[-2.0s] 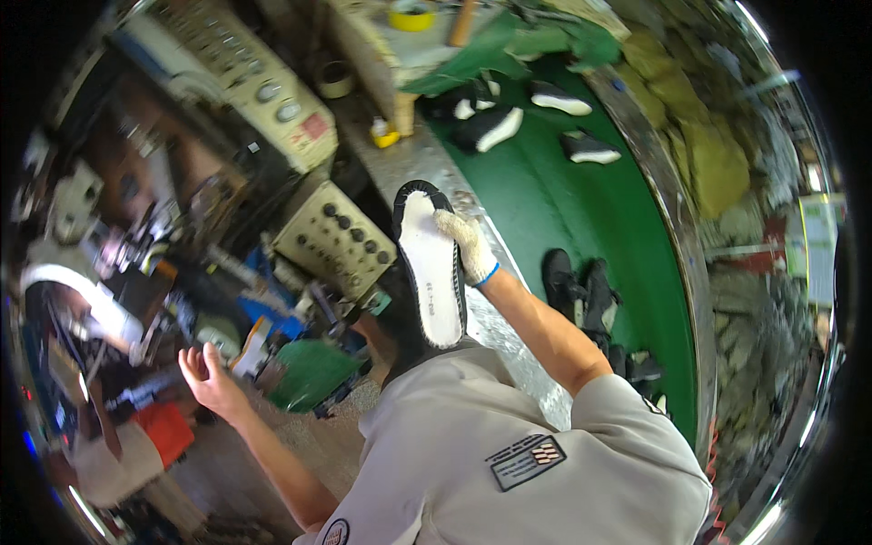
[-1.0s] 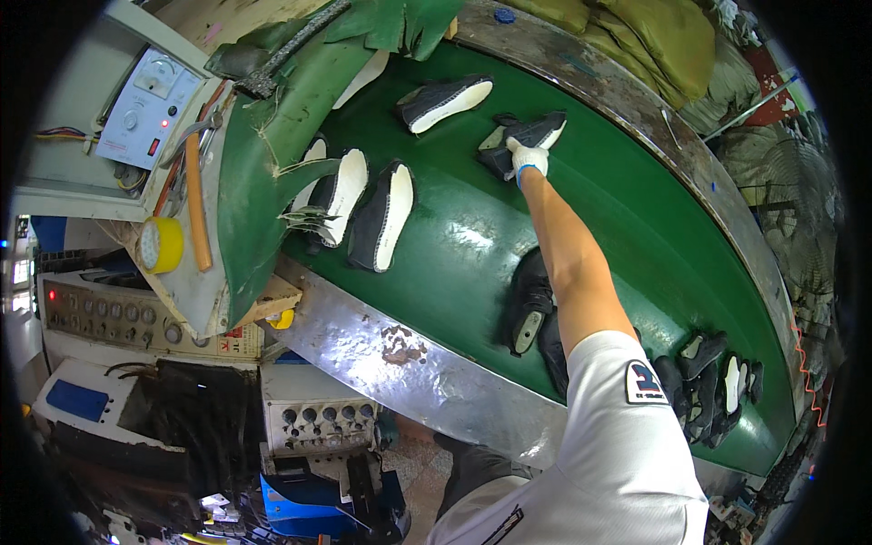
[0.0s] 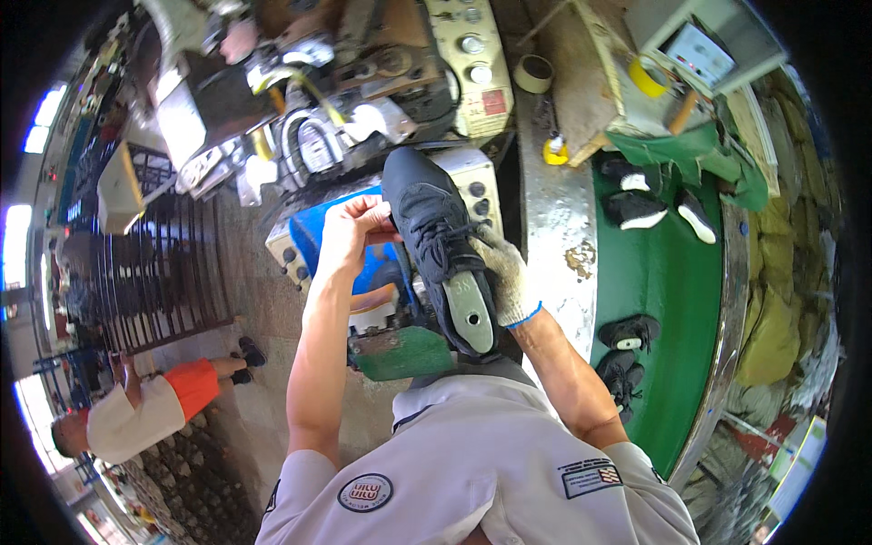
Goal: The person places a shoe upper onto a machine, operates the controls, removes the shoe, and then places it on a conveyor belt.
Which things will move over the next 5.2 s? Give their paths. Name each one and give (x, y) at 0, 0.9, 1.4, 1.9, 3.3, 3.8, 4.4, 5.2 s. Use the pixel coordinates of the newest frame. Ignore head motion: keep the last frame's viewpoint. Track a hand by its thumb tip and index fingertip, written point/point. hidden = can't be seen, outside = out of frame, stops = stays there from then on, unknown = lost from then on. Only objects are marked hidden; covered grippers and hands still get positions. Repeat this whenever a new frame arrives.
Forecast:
black shoe with white insole: (439, 252) (322, 195) (334, 193) (347, 191) (526, 303) (626, 355) stops
black shoe with white insole: (636, 210) (636, 210) (636, 210) (636, 210) (636, 210) (636, 210) (638, 235) (399, 260)
left hand: (388, 202)/(393, 202) (293, 190)/(299, 185) (300, 199)/(330, 193) (308, 212)/(338, 205) (292, 267)/(284, 255) (310, 212)/(275, 224) (272, 353)/(265, 346) (350, 217)/(351, 216)
right hand: (471, 241)/(455, 219) (345, 185)/(344, 170) (358, 185)/(351, 181) (368, 195)/(367, 180) (578, 275)/(556, 268) (658, 352)/(660, 364) (631, 226)/(635, 245) (426, 241)/(406, 233)

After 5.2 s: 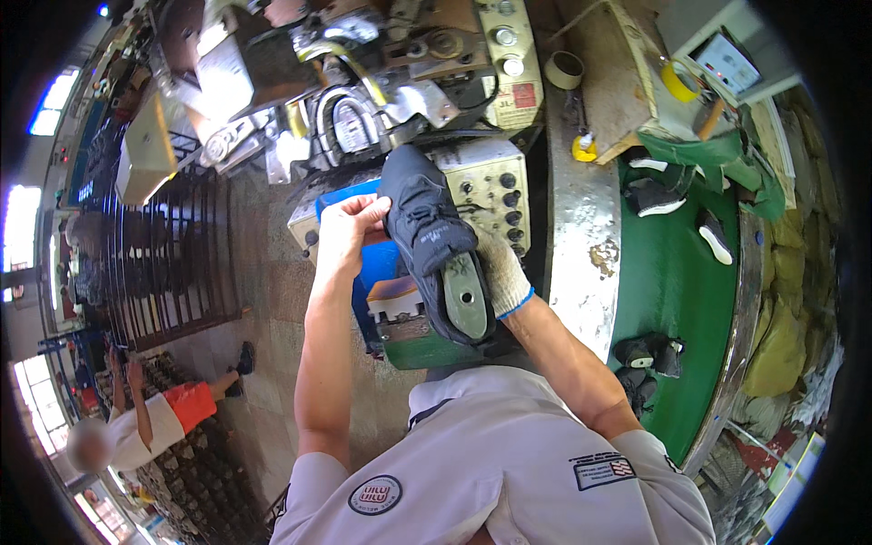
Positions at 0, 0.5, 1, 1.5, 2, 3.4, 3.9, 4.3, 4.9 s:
black shoe with white insole: (436, 245) (368, 182) (370, 175) (376, 177) (381, 177) (390, 194) (397, 175) (397, 175) (391, 319)
left hand: (386, 199)/(386, 199) (321, 179)/(310, 165) (340, 188)/(361, 176) (349, 191)/(371, 180) (346, 183)/(373, 172) (346, 186)/(363, 187) (389, 266)/(370, 257) (415, 308)/(395, 289) (345, 353)/(368, 325)
right hand: (465, 228)/(443, 218) (391, 160)/(381, 156) (390, 154)/(381, 152) (398, 161)/(387, 166) (395, 162)/(387, 166) (404, 163)/(392, 170) (506, 183)/(488, 185) (550, 245)/(534, 240) (492, 274)/(433, 229)

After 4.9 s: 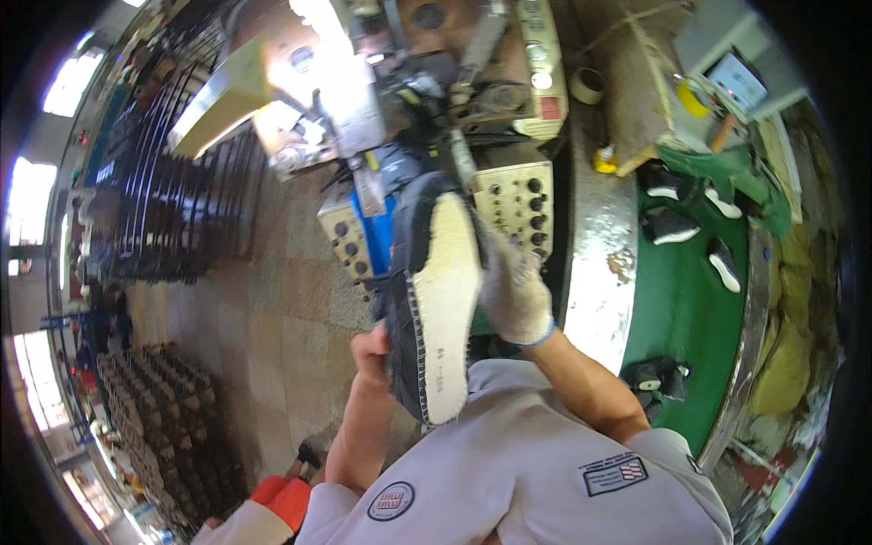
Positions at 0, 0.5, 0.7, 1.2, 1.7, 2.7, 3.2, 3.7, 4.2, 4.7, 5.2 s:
black shoe with white insole: (433, 297) (644, 321) (649, 333) (657, 355) stops
black shoe with white insole: hidden (402, 166) (395, 145) (536, 260) (607, 322) (647, 329) (657, 328) (669, 336) (680, 344) stops
left hand: (383, 331)/(405, 308) (409, 183)/(389, 191) (410, 174)/(393, 178) (459, 283)/(516, 252) (542, 201)/(556, 205) (625, 226)/(641, 226) (637, 228)/(648, 244) (658, 258)/(656, 264) (675, 283)/(674, 280) (660, 227)/(673, 242) (662, 262)/(664, 249)
right hand: (533, 249)/(477, 215) (669, 288)/(660, 299) (672, 314)/(684, 320) (613, 219)/(540, 198) (627, 273)/(596, 243) (632, 294)/(603, 239) (637, 301)/(605, 248) (642, 314)/(611, 268) (654, 326)/(625, 279) (673, 310)/(643, 261) (673, 315)/(647, 272)

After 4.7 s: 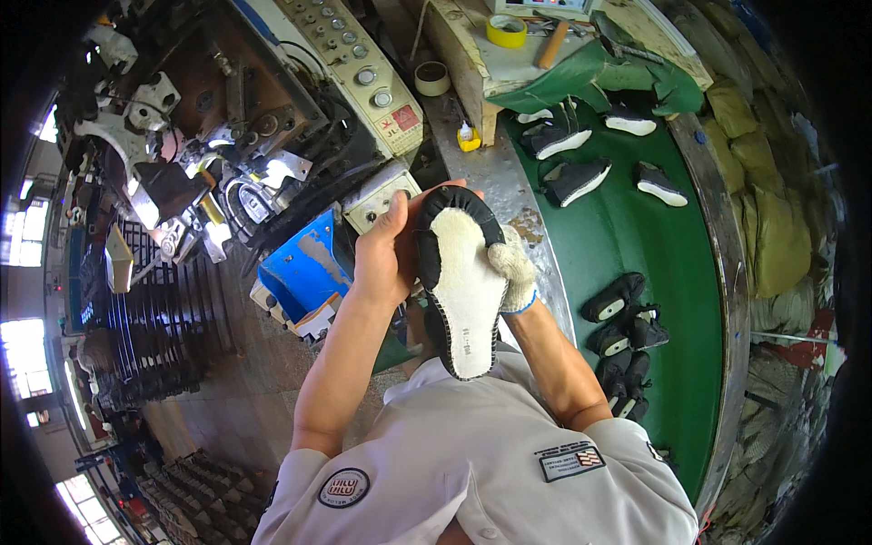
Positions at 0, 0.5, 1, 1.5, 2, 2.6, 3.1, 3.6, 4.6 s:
black shoe with white insole: (459, 279) (469, 281) (475, 279) (508, 272) (544, 266) (605, 265) (608, 277) stops
black shoe with white insole: (576, 181) (576, 181) (576, 181) (576, 181) (576, 181) (576, 181) (578, 188) (573, 193) (430, 237)
left hand: (399, 186)/(463, 184) (448, 213)/(463, 196) (465, 214)/(481, 195) (505, 189)/(518, 208) (535, 197)/(546, 216) (339, 299)/(328, 289) (332, 314)/(326, 308) (339, 311)/(336, 305) (418, 248)/(400, 210)
right hand: (493, 253)/(453, 220) (496, 258)/(461, 228) (503, 254)/(470, 230) (518, 245)/(496, 235) (555, 233)/(536, 233) (601, 262)/(609, 259) (570, 188)/(583, 210) (554, 211)/(575, 211) (451, 266)/(472, 228)

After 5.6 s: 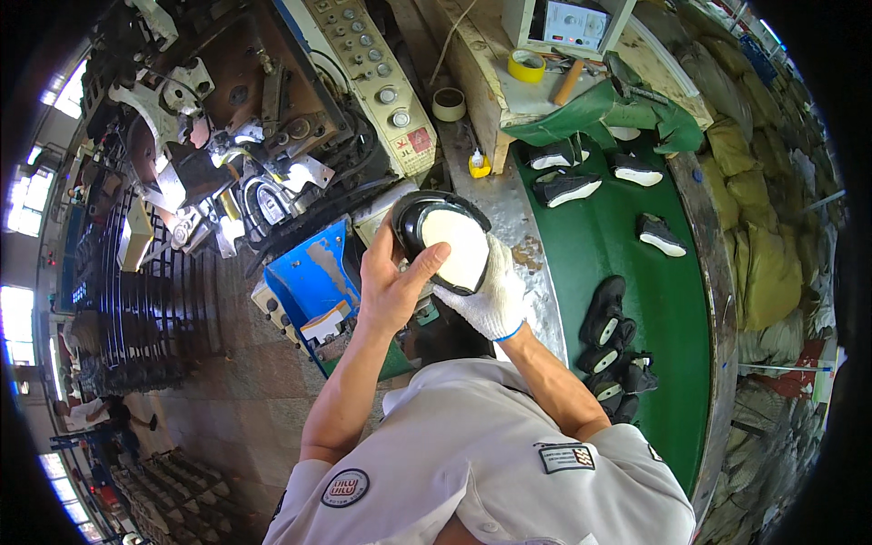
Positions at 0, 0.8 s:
left hand: (439, 241)/(427, 211) (392, 214)/(408, 219)

